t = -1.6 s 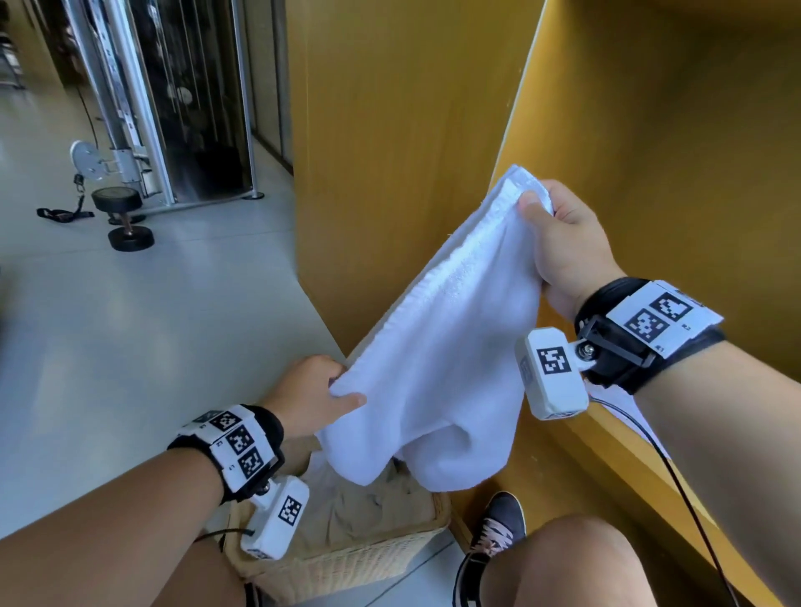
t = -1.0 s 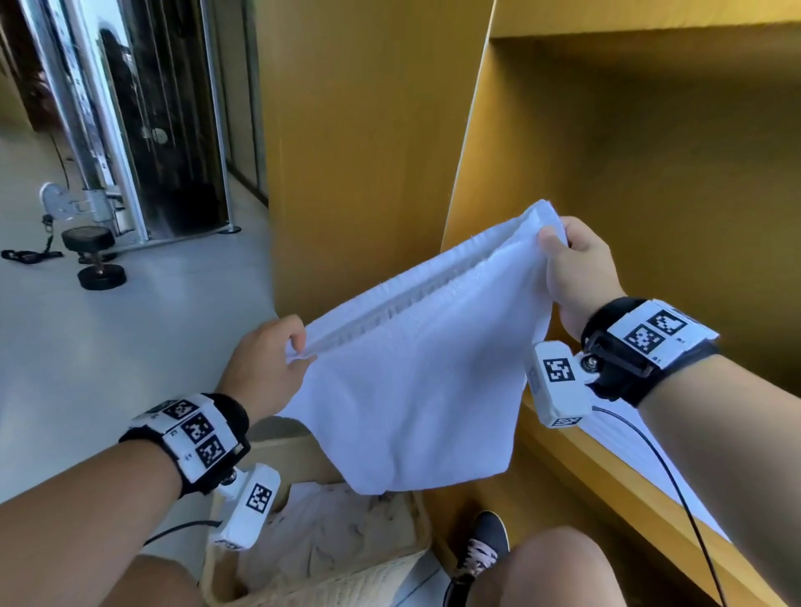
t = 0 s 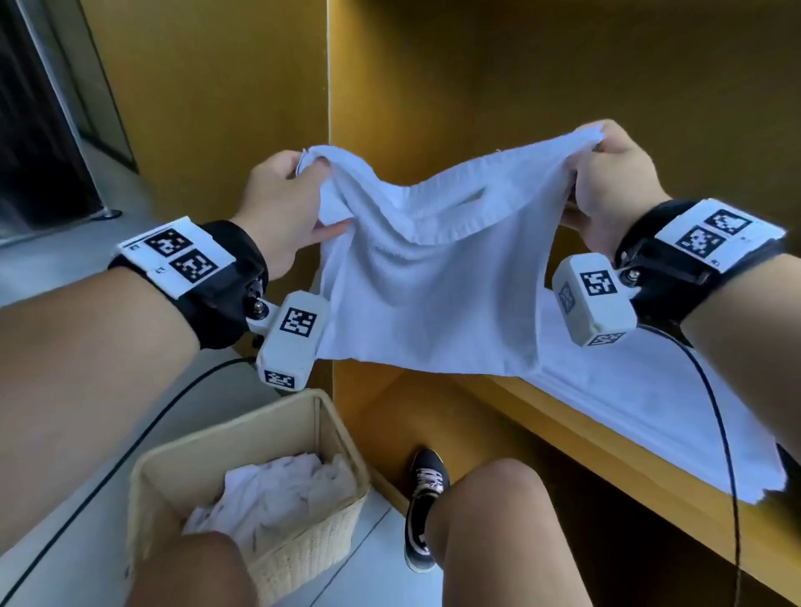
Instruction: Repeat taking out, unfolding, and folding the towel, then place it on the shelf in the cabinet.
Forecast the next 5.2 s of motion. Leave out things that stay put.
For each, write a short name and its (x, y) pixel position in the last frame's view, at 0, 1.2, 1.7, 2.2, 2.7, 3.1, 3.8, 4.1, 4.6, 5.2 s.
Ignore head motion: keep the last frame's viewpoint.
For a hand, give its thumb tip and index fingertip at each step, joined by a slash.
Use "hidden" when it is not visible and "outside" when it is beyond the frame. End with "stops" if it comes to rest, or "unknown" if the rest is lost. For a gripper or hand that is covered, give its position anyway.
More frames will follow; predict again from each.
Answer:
white towel: (438, 269) (620, 249) (676, 246) (669, 273) (674, 312) (656, 270) (677, 275) (676, 262) (693, 190) (654, 287)
left hand: (326, 158)/(333, 173) (495, 276)/(488, 270) (521, 243)/(502, 241) (700, 76)/(660, 128) (604, 25)/(592, 102) (532, 48)/(537, 96) (510, 121)/(512, 136) (519, 121)/(529, 118) (541, 76)/(550, 70) (499, 194)/(508, 170)
right hand: (581, 172)/(562, 148) (698, 132)/(682, 149) (749, 128)/(742, 151) (710, 149)/(756, 160) (769, 108)/(796, 141) outside outside outside outside outside

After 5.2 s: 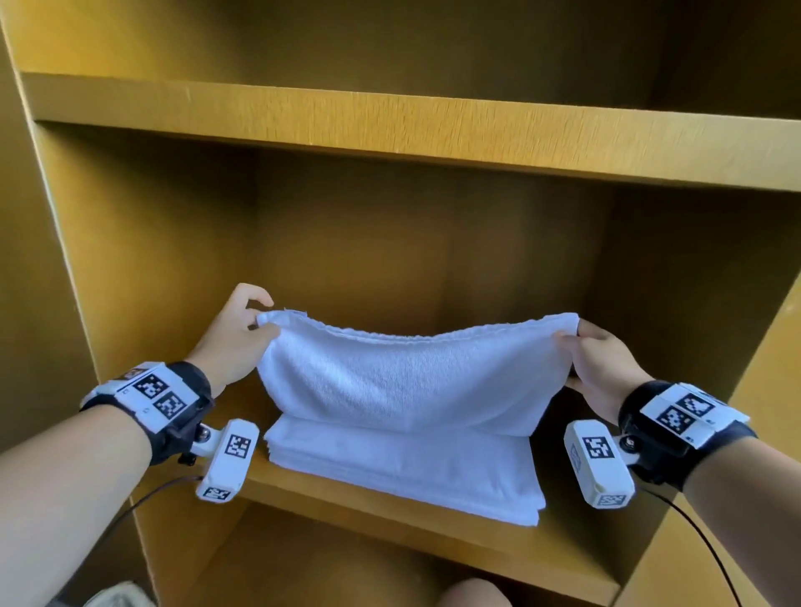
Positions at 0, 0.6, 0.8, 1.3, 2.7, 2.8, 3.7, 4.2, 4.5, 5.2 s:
white towel: (413, 382) (409, 434) (411, 450) (401, 469) (406, 416) (406, 418) (408, 412) (410, 417) (411, 396) (406, 418)
left hand: (274, 325)/(276, 305) (261, 410)/(253, 415) (256, 454)/(231, 451) (256, 467)/(229, 466) (313, 360)/(300, 379) (317, 373)/(304, 397) (277, 415)/(289, 406) (284, 411)/(293, 406) (287, 356)/(291, 360) (297, 339)/(305, 344)
right hand: (561, 336)/(544, 322) (558, 389)/(540, 385) (560, 409)/(544, 409) (553, 457)/(541, 455) (517, 398)/(517, 417) (515, 407)/(515, 424) (554, 471)/(544, 457) (531, 447)/(529, 436) (539, 393)/(544, 396) (534, 379)/(534, 377)

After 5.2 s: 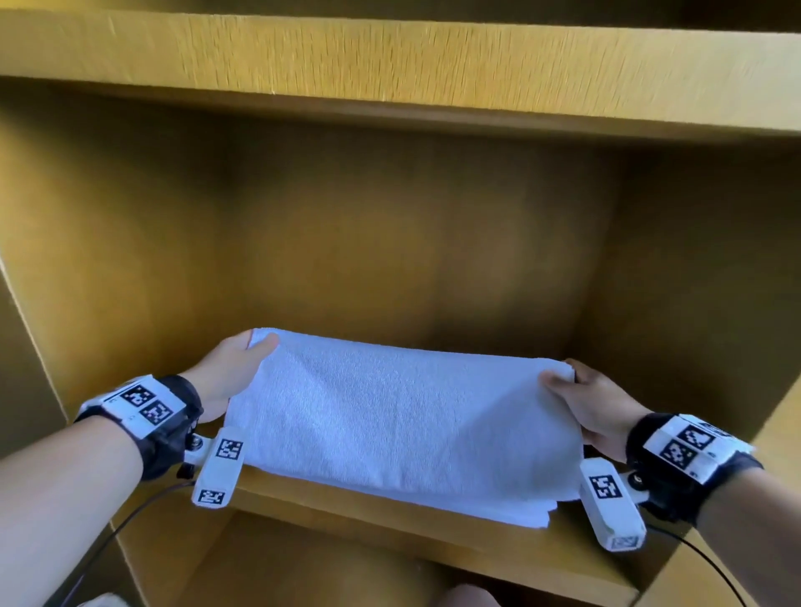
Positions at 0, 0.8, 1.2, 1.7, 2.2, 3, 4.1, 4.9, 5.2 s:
white towel: (403, 419) (401, 441) (402, 439) (394, 425) (342, 390) stops
left hand: (277, 332)/(287, 337) (300, 379)/(279, 381) (292, 376)/(286, 388) (282, 421)/(262, 411) (199, 492)/(173, 509) outside outside outside outside
right hand: (544, 370)/(543, 367) (507, 402)/(506, 421) (512, 426)/(516, 429) (470, 435)/(495, 429) (313, 461)/(340, 464) outside outside outside outside

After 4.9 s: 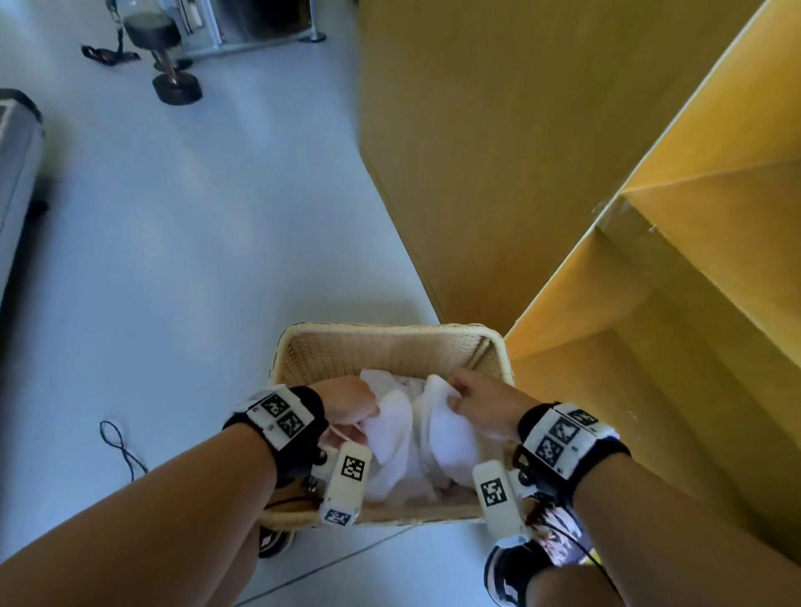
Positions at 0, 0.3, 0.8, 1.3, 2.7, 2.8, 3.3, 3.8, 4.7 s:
white towel: (413, 438) (436, 424) (438, 391) (444, 373) (404, 374) (399, 374) (418, 385) (404, 390) (395, 369)
left hand: (372, 411)/(373, 420) (374, 413)/(375, 418) (412, 384)/(411, 349) (369, 288)/(385, 304) (289, 266)/(301, 274) (284, 275)/(291, 287) (409, 365)/(384, 294) (369, 309)/(385, 319) (337, 285)/(342, 299)
right hand: (447, 397)/(449, 404) (472, 365)/(474, 373) (495, 331)/(486, 339) (527, 314)/(539, 337) (510, 367)/(529, 395) (509, 353)/(538, 383) (474, 322)/(490, 347) (415, 358)/(459, 367) (476, 369)/(489, 389)

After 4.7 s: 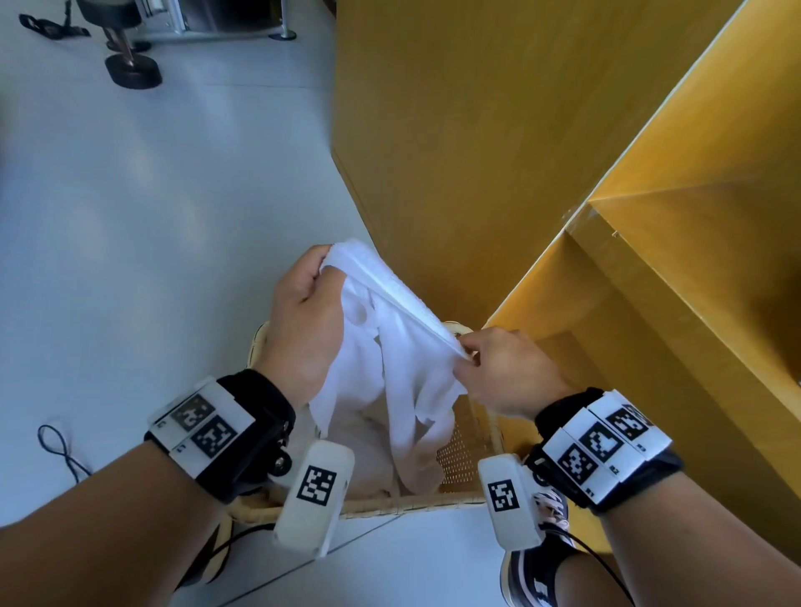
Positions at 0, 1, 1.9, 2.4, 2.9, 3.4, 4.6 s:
white towel: (388, 357) (388, 365) (421, 379) (417, 376) (421, 385) (419, 390) (415, 365)
left hand: (334, 273)/(337, 288) (299, 265)/(310, 267) (428, 330)/(410, 341) (432, 319)/(412, 335) (428, 314)/(414, 315) (426, 319)/(430, 305) (372, 266)/(344, 303)
right hand: (462, 358)/(474, 377) (483, 331)/(462, 347) (495, 305)/(477, 316) (492, 359)/(485, 349) (452, 341)/(455, 359) (433, 342)/(427, 347) (472, 321)/(471, 328)

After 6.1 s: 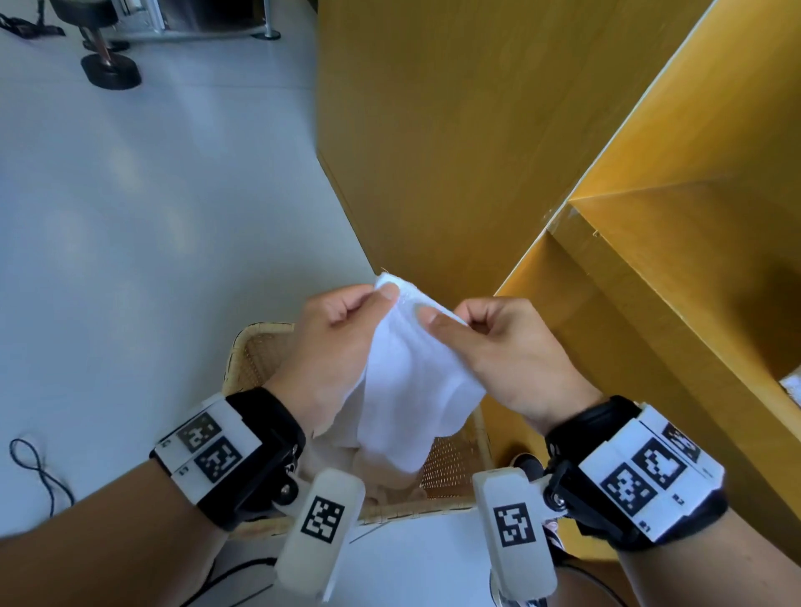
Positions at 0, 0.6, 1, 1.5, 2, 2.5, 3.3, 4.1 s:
white towel: (411, 382) (401, 390) (397, 390) (407, 394) (437, 412) (588, 416) hidden hidden
left hand: (391, 287)/(380, 330) (316, 276)/(276, 317) (276, 285)/(250, 324) (269, 270)/(278, 302) (204, 154)/(235, 223) unknown
right hand: (426, 310)/(468, 354) (475, 351)/(540, 367) (517, 365)/(581, 384) (566, 350)/(605, 382) (713, 297)/(786, 355) outside unknown

